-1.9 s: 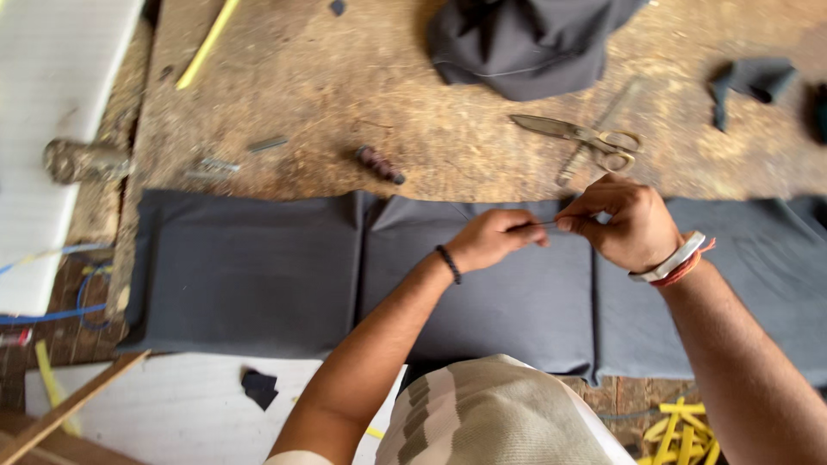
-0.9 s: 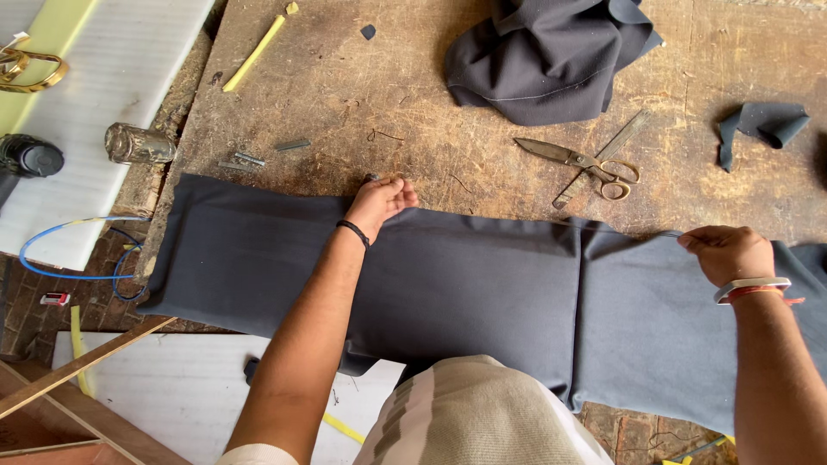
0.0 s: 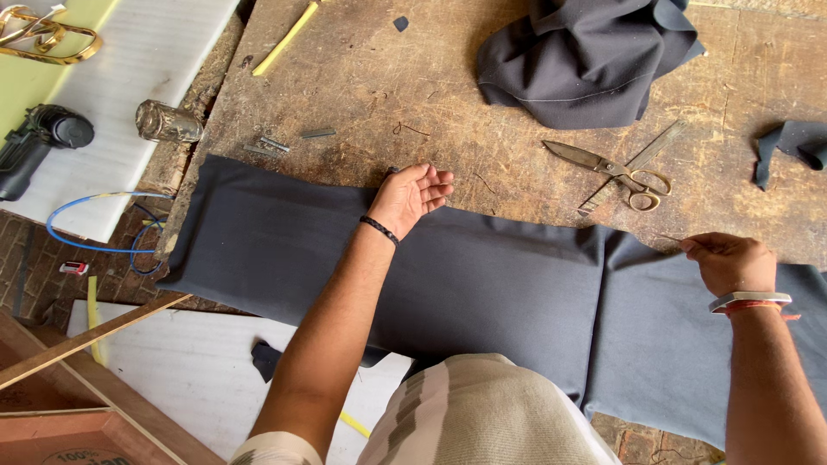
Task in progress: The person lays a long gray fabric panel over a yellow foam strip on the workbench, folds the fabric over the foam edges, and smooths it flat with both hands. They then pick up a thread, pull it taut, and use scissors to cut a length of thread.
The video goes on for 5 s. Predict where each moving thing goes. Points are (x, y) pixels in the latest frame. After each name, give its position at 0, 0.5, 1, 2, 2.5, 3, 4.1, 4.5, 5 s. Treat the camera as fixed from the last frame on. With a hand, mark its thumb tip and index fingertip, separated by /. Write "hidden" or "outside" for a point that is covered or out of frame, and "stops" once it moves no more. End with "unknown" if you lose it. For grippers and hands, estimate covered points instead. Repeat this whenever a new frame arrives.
large metal scissors: (612, 169) (612, 169) (612, 169) (612, 169) (612, 169) (612, 169) (560, 255) (502, 270) (522, 274)
length of brown thread: (556, 217) (555, 221) (506, 221) (431, 204) (414, 230) (419, 249) (391, 233) (389, 233) (382, 232)
left hand: (424, 166)/(429, 177) (413, 163)/(423, 171) (531, 197)/(531, 201) (297, 186)/(301, 186) (299, 232)/(297, 228) (518, 238)/(508, 233) (464, 200)/(461, 207) (468, 190)/(461, 197) (462, 176)/(461, 181)
right hand: (685, 244)/(690, 243) (682, 250)/(686, 249) (508, 232)/(485, 201) (578, 216)/(573, 225) (547, 225)/(544, 227) (517, 240)/(517, 244) (556, 299)/(558, 313) (500, 320)/(509, 333) (510, 314)/(524, 336)

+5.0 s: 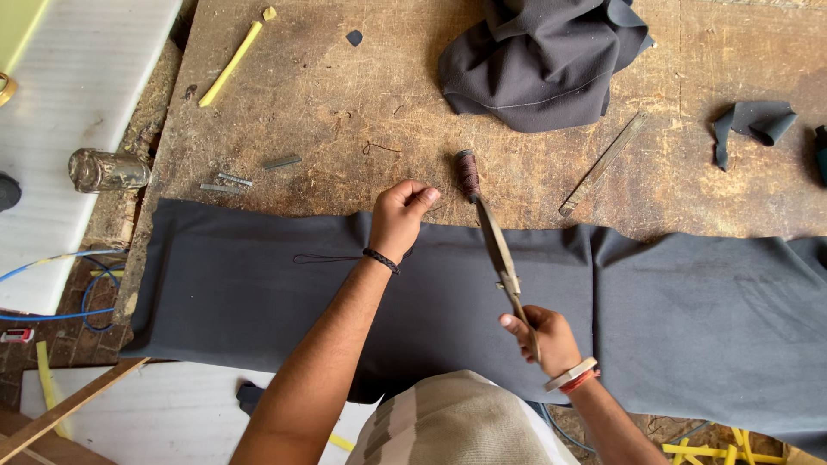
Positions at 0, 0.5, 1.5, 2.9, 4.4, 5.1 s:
large metal scissors: (508, 279) (550, 312) (549, 316) (597, 322) (556, 325) (569, 207)
brown thread spool: (468, 174) (468, 174) (468, 174) (468, 174) (474, 183) (478, 144)
length of brown thread: (362, 256) (377, 269) (455, 301) (427, 285) (453, 291) (440, 274)
left hand: (436, 189)/(436, 194) (473, 230)/(479, 239) (370, 248)/(374, 238) (513, 237)/(517, 232) (488, 217)/(458, 206) (459, 218)/(466, 221)
right hand: (501, 318)/(516, 338) (546, 331)/(551, 306) (547, 320)/(543, 322) (604, 375)/(603, 383) (543, 349)/(550, 377) (550, 226)/(552, 225)

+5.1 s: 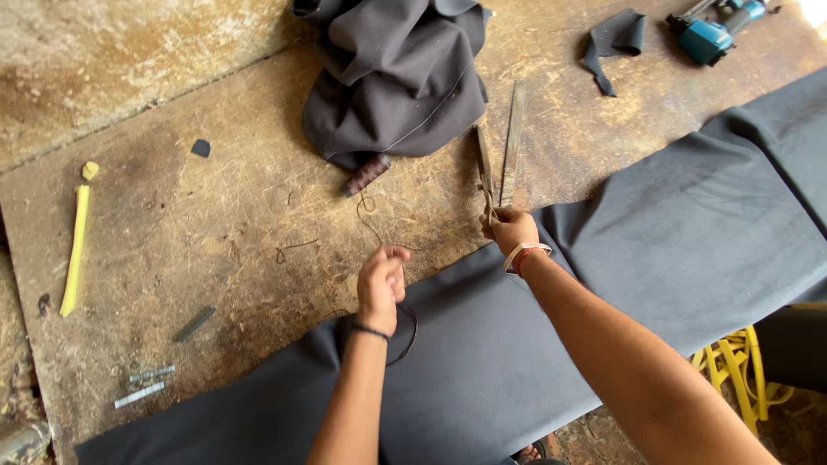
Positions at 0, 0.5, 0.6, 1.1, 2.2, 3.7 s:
large metal scissors: (487, 187) (447, 164) stops
length of brown thread: (408, 323) (458, 255) (473, 248) (538, 115) (504, 140) (573, 141)
left hand: (396, 259)/(404, 258) (431, 224)/(435, 218) (443, 190)/(445, 180) (452, 124)/(447, 114) (470, 133)/(454, 115) (542, 147)/(541, 147)
right hand: (481, 213)/(483, 210) (471, 239)/(449, 239) (494, 242)/(479, 246) (572, 78)/(566, 81) (520, 120)/(512, 121) (622, 111)/(615, 112)

